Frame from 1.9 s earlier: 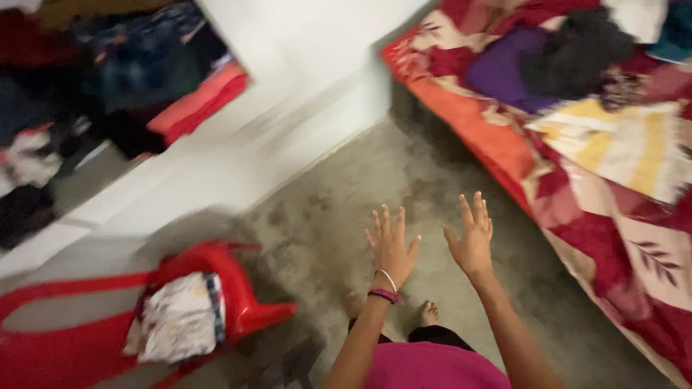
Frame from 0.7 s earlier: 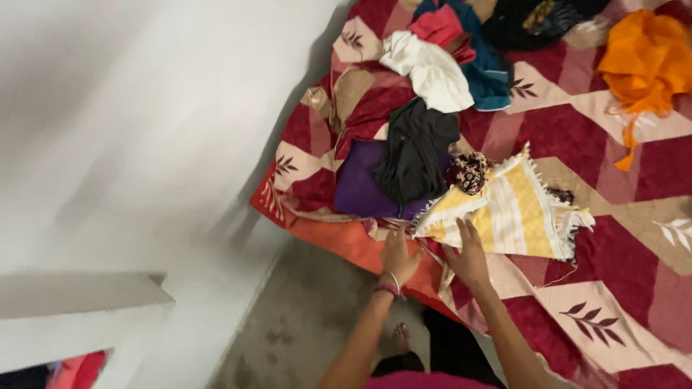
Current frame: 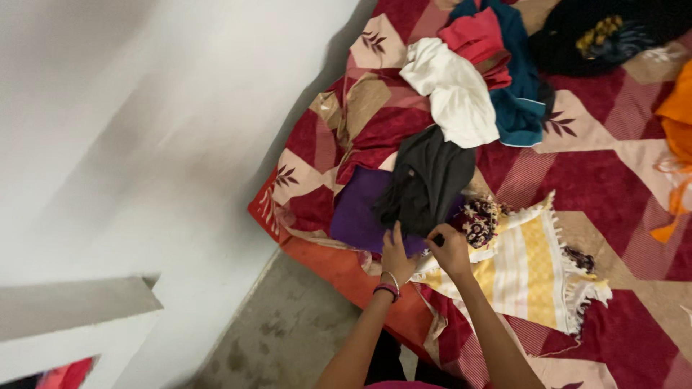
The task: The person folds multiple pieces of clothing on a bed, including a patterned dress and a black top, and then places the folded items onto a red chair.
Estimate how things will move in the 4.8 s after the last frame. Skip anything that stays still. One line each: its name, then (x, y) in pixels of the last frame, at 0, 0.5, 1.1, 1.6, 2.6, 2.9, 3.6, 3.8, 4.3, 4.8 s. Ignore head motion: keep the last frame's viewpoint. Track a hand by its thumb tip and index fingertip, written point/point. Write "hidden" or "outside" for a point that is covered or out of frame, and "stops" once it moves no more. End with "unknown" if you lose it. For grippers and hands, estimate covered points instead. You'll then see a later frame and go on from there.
black sleeveless top: (428, 182) (447, 207) (488, 290) outside outside outside outside outside outside outside
left hand: (421, 255)/(397, 222) (440, 245)/(446, 227) (461, 303)/(474, 256) outside/(580, 388) outside outside outside outside outside outside
right hand: (427, 243)/(431, 236) (449, 285)/(456, 277) (515, 307)/(523, 301) outside outside outside outside outside outside outside

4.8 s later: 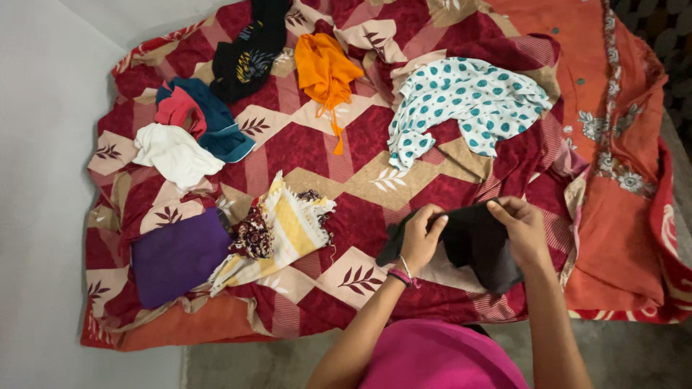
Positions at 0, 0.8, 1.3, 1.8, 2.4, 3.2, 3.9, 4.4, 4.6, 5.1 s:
black sleeveless top: (467, 238) (451, 241) (444, 238) (433, 237) (429, 239) (419, 238) (417, 245) stops
left hand: (444, 217)/(441, 216) (428, 218)/(422, 212) (423, 217)/(417, 208) (414, 210)/(411, 204) (385, 226)/(380, 211) (376, 217)/(373, 212) (388, 224)/(381, 214) (391, 225)/(389, 213) (394, 230)/(394, 218) (401, 227)/(385, 217)
right hand: (491, 204)/(488, 205) (473, 198)/(478, 205) (453, 206)/(455, 200) (444, 229)/(448, 198) (449, 205)/(448, 201) (413, 208)/(419, 200) (403, 209)/(398, 203) (412, 203)/(399, 200) (413, 205)/(400, 200) (414, 195)/(406, 188)

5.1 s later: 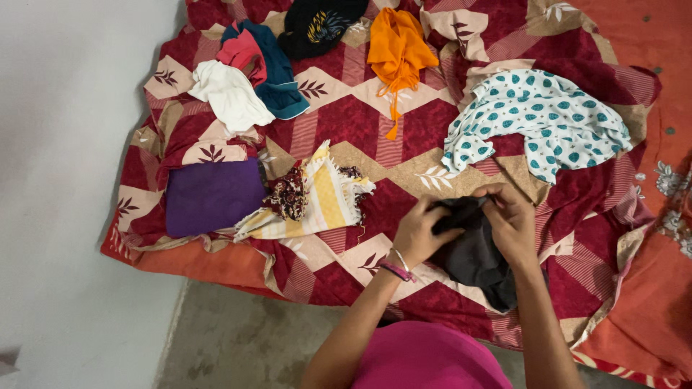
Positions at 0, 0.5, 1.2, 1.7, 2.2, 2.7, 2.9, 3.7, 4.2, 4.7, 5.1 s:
black sleeveless top: (474, 253) (469, 239) (429, 233) (421, 229) (410, 238) (408, 222) (397, 228) (385, 221) (395, 231) (398, 238) (406, 256)
left hand: (459, 230)/(444, 215) (432, 219)/(421, 218) (397, 215)/(388, 214) (384, 214)/(382, 204) (352, 257)/(350, 251) (358, 217)/(352, 207) (352, 209)/(346, 212) (321, 186)/(322, 191) (366, 208)/(359, 201) (403, 221)/(405, 217) (416, 233)/(417, 228)
right hand: (484, 202)/(478, 193) (510, 185)/(506, 177) (442, 186)/(437, 177) (391, 204)/(394, 194) (365, 204)/(365, 193) (347, 213)/(351, 197) (364, 217)/(356, 198) (362, 177)/(367, 176) (431, 217)/(431, 205) (420, 245)/(429, 242) (440, 246)/(445, 245)

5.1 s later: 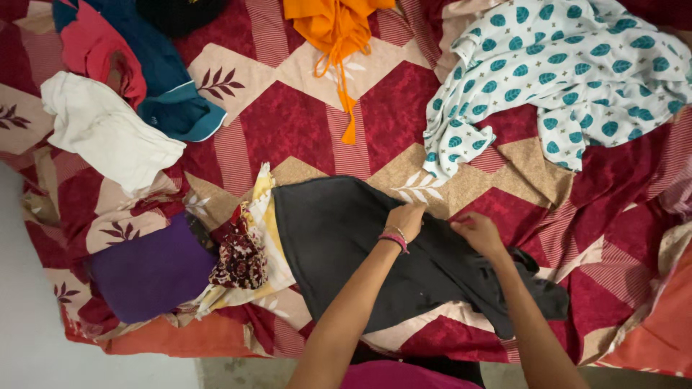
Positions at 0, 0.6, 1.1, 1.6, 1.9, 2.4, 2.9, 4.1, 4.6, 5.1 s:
black sleeveless top: (416, 265) (418, 252) (407, 228) (416, 235) (419, 229) (449, 223) (437, 227) (439, 233) (442, 227) (442, 235)
left hand: (422, 218)/(422, 209) (441, 189)/(435, 187) (476, 209)/(475, 186) (541, 232)/(552, 222) (561, 218)/(554, 214) (593, 162)/(587, 128) (558, 268)/(559, 250) (530, 295)/(520, 280) (464, 281)/(462, 278) (455, 285)/(449, 283)
right hand: (452, 224)/(457, 218) (469, 189)/(471, 180) (519, 210)/(528, 200) (518, 253)/(527, 250) (529, 226)/(533, 218) (584, 168)/(595, 158) (553, 256)/(569, 247) (585, 281)/(599, 280) (487, 276)/(491, 271) (505, 299)/(509, 298)

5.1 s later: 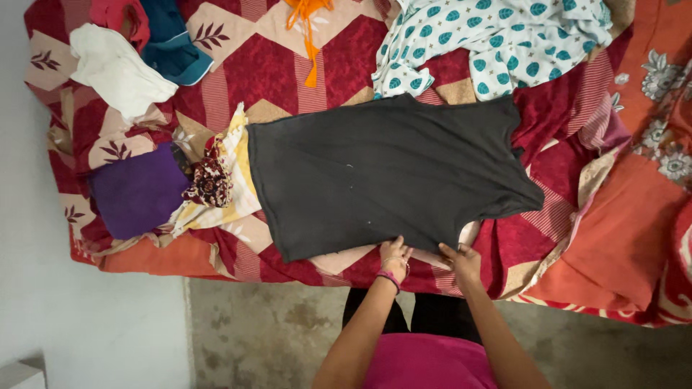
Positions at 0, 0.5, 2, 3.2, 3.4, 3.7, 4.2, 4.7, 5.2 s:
black sleeveless top: (384, 173) (384, 182) (371, 185) (376, 178) (380, 178) (382, 178) (388, 178) (377, 176) (366, 180)
left hand: (402, 232)/(400, 232) (379, 244)/(374, 249) (280, 257)/(281, 253) (284, 262)/(281, 255) (283, 260)/(279, 255) (279, 269)/(277, 266) (287, 279)/(280, 279) (282, 261)/(272, 257) (264, 239)/(259, 234)
right hand: (444, 245)/(449, 245) (437, 256)/(450, 253) (323, 258)/(332, 253) (328, 256)/(333, 255) (331, 254)/(333, 259) (337, 257)/(344, 261) (332, 278)/(348, 279) (292, 259)/(299, 261) (261, 205)/(251, 198)

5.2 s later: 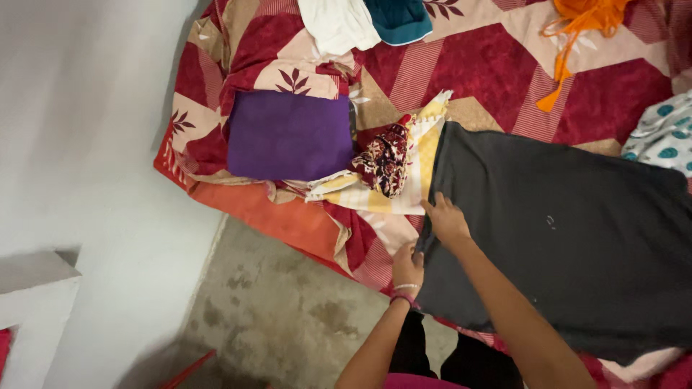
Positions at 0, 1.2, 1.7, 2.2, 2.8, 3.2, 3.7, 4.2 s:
black sleeveless top: (573, 243) (561, 251) (561, 251) (561, 251) (556, 238) (561, 244) (587, 255) (574, 253)
left hand: (421, 253)/(416, 245) (450, 227)/(444, 198) (462, 306)/(481, 269) (571, 349)/(580, 315) (665, 326)/(655, 313) (643, 342)/(650, 333) outside outside
right hand: (436, 216)/(426, 202) (457, 203)/(475, 183) (535, 315)/(569, 303) (665, 347)/outside outside outside outside outside

